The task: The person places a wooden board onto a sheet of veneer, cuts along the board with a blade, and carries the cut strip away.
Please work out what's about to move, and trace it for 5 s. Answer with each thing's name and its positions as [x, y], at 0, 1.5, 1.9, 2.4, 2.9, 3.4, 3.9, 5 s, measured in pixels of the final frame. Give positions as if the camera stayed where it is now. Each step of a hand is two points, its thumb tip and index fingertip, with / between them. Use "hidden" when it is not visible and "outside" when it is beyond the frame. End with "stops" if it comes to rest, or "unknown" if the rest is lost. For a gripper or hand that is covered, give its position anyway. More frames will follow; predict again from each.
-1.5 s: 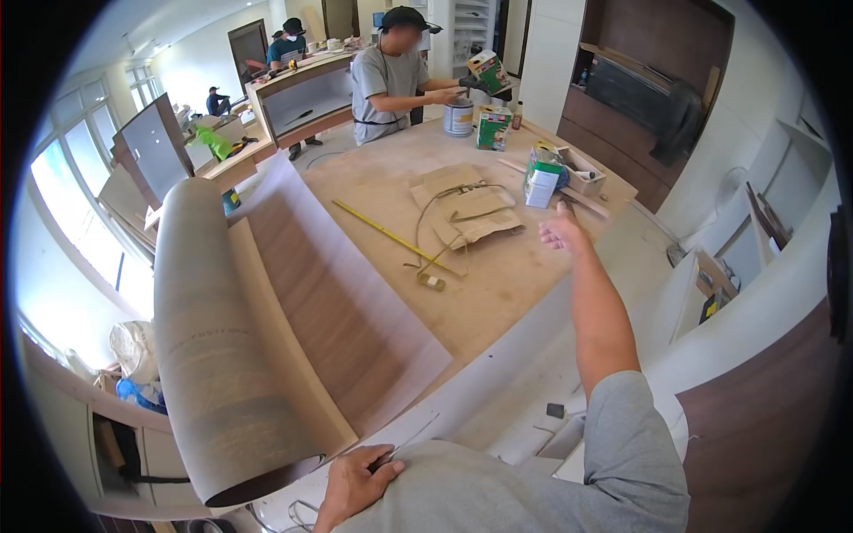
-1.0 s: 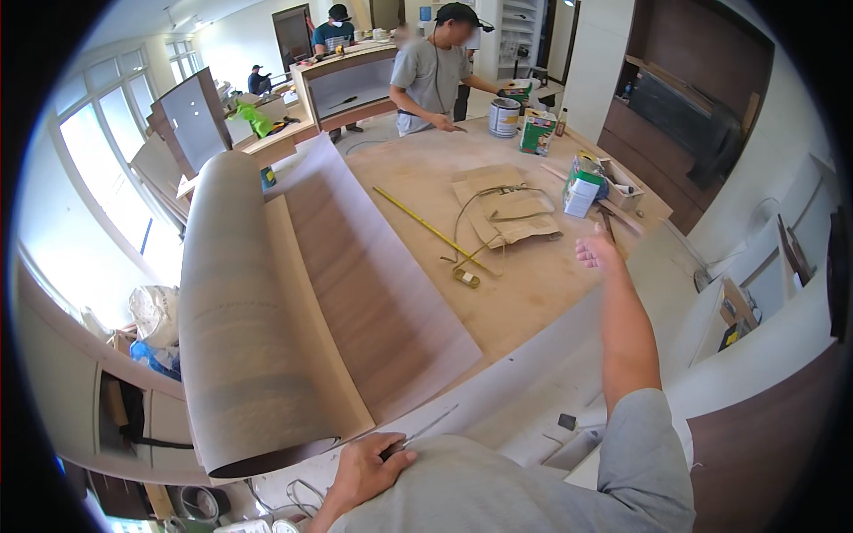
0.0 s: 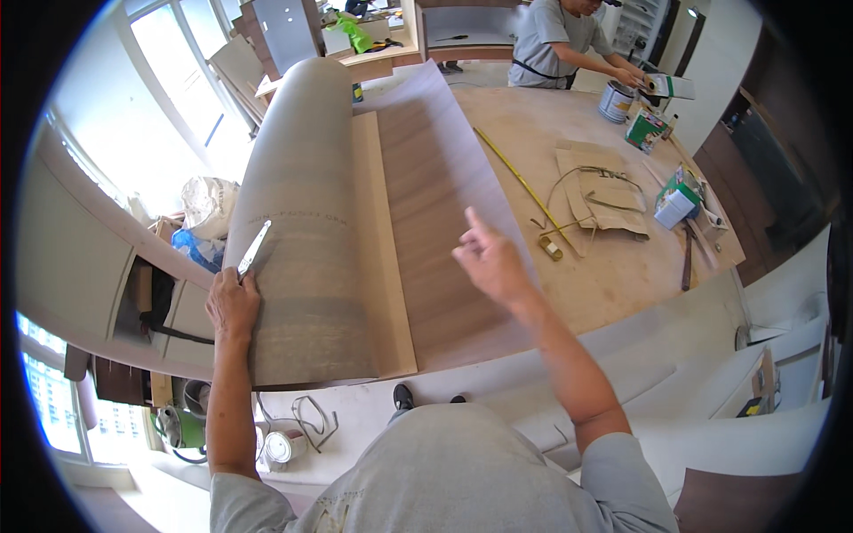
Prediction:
metal utility knife: [252, 252] [261, 175] [292, 199] [303, 201] [314, 188] [328, 144] [336, 133] [335, 131]
long light wooden board: [381, 247] [381, 247] [381, 247] [379, 236] [377, 225] [381, 210] [381, 204] [383, 201]
rolled wood-grain veneer sheet: [307, 233] [232, 253] [244, 252] [254, 189] stops
left hand: [247, 269]/[236, 274] [260, 185]/[252, 196] [300, 201]/[301, 213] [310, 204]/[313, 211] [319, 195]/[322, 196] [329, 145]/[325, 142] [338, 137]/[337, 135] [338, 138]/[336, 136]
right hand: [456, 248]/[472, 206] [258, 339]/[242, 308] [319, 332]/[305, 312] [350, 226]/[357, 199] [356, 209]/[365, 192] stops

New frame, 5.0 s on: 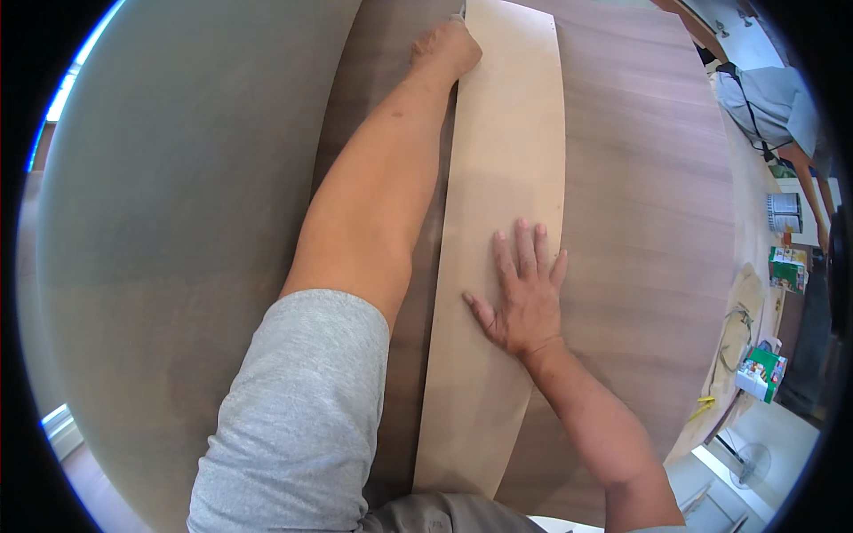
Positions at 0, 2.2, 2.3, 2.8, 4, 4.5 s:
metal utility knife: [458, 19] [437, 221] [448, 264] [452, 284] hidden [413, 417]
long light wooden board: [504, 207] [500, 299] [502, 294] [498, 327] [475, 366] [470, 409]
left hand: [463, 37]/[454, 28] [455, 279]/[428, 221] [465, 296]/[422, 245] [464, 311]/[433, 261] [422, 291]/[423, 253] [418, 448]/[407, 415]
right hand: [471, 292]/[501, 228] [473, 272]/[502, 221] [479, 267]/[504, 221] [453, 404]/[479, 370] [440, 413]/[467, 381] [441, 404]/[469, 375]

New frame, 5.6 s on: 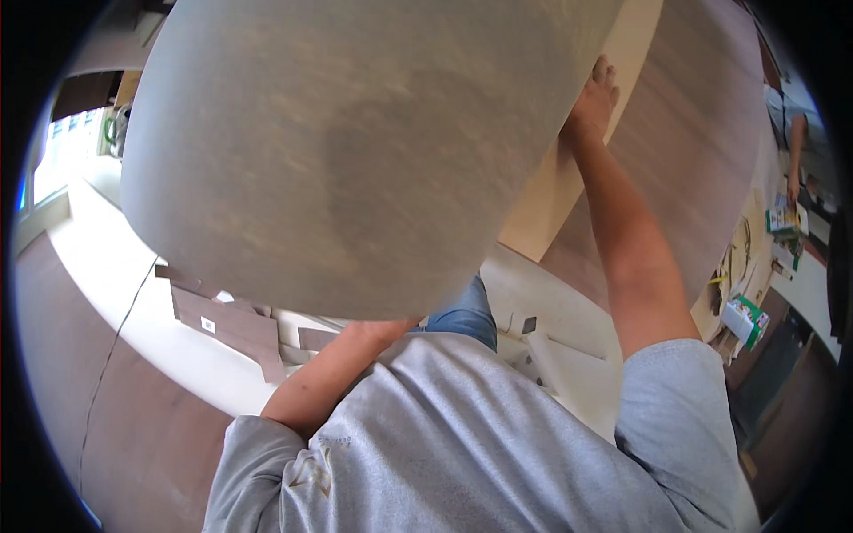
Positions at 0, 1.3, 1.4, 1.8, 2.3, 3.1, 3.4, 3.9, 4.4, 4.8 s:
metal utility knife: hidden [530, 49] [509, 8] outside [558, 27] [481, 186] outside outside [539, 54] [421, 270]
long light wooden board: [586, 120] [591, 74] [591, 65] [602, 46] [578, 79] [588, 72] [599, 44] [612, 35] [580, 75] [576, 81]
left hand: [424, 272]/[436, 250] [536, 82]/[518, 81] [526, 31]/[510, 34] outside [540, 54]/[534, 54] [475, 220]/[458, 219] outside outside [520, 83]/[515, 81] [407, 293]/[400, 290]

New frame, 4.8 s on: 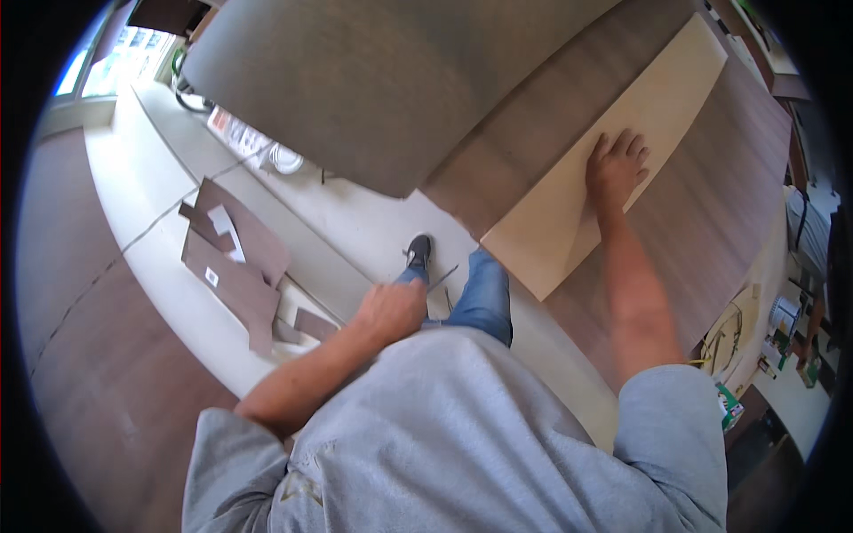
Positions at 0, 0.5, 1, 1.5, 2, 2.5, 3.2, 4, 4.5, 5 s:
metal utility knife: [439, 281] [569, 160] [639, 59] [685, 15] [674, 28] [660, 42] [612, 100] [514, 107] [590, 45] [682, 20]
long light wooden board: [613, 153] [651, 116] [661, 102] [668, 89] [666, 92] [662, 100] [621, 141] [635, 130] [659, 110] [669, 93]
left hand: [420, 298]/[414, 293] [575, 163]/[563, 173] [644, 67]/[631, 37] [685, 19]/[682, 14] [692, 17]/[689, 15] [683, 33]/[679, 32] [591, 121]/[599, 94] [517, 144]/[493, 84] [595, 72]/[582, 27] [683, 25]/[682, 14]
right hand: [604, 134]/[631, 126] [610, 137]/[635, 129] [620, 133]/[645, 119] [615, 138]/[638, 124] [615, 137]/[634, 127] [618, 135]/[642, 118] [624, 123]/[646, 111] [629, 121]/[651, 111] [626, 126]/[649, 113] [617, 136]/[641, 122]

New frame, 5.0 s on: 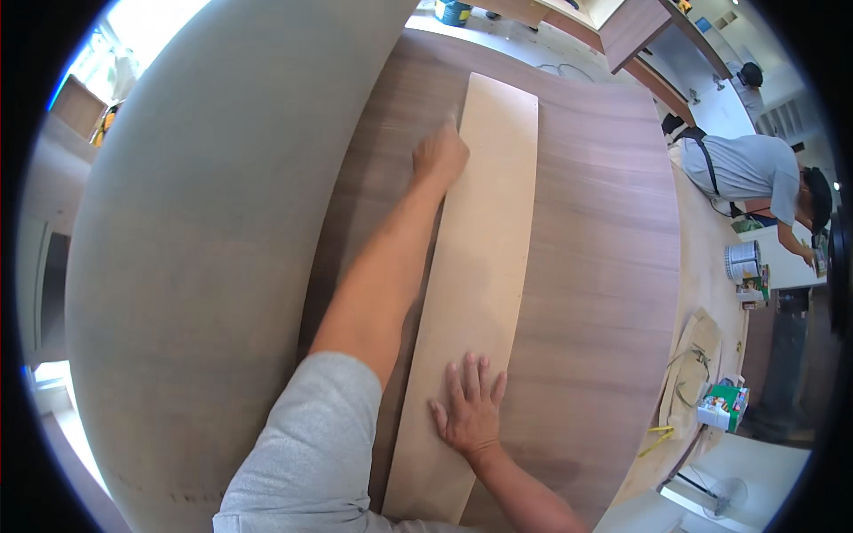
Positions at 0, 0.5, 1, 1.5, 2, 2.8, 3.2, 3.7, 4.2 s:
metal utility knife: [450, 125] [436, 197] [418, 287] [401, 377] outside [372, 362] [457, 116] hidden hidden
long light wooden board: [476, 273] [483, 257] [467, 315] [447, 402] [444, 407] [460, 349] [475, 287] [474, 270] [452, 373]
left hand: [453, 136]/[447, 111] [466, 87]/[465, 84] [453, 153]/[450, 146] [394, 416]/[389, 376] outside [384, 395]/[357, 355] [456, 131]/[453, 127] [469, 91]/[462, 86] [428, 248]/[423, 228]
right hand: [434, 400]/[453, 361] [431, 406]/[449, 368] [433, 398]/[450, 358] [432, 380]/[450, 348] [433, 380]/[451, 347] [436, 389]/[454, 356] [436, 397]/[455, 359] [429, 404]/[447, 364] [433, 389]/[450, 355]

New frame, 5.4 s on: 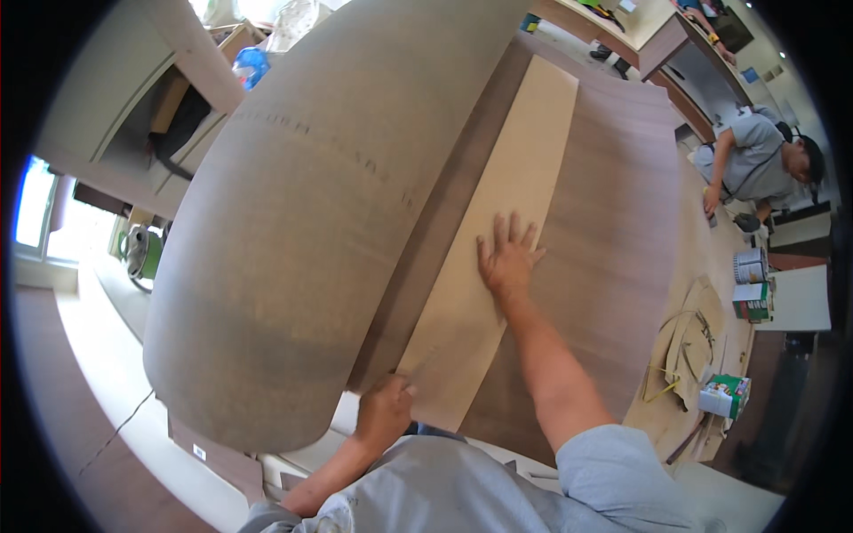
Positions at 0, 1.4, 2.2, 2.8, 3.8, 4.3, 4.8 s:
metal utility knife: [416, 369] [426, 317] [438, 322] [449, 327] stops
long light wooden board: [498, 233] [514, 193] [524, 172] [524, 179] [512, 182] [512, 181] [512, 191]
left hand: [412, 386]/[406, 378] [427, 328]/[414, 327] [432, 337]/[426, 319] [440, 344]/[433, 307] [433, 344]/[425, 311] stops
right hand: [481, 236]/[501, 212] [459, 239]/[519, 224] [490, 182]/[539, 169] [513, 207]/[554, 214] [511, 205]/[555, 213] [510, 194]/[554, 207] [514, 204]/[555, 211]

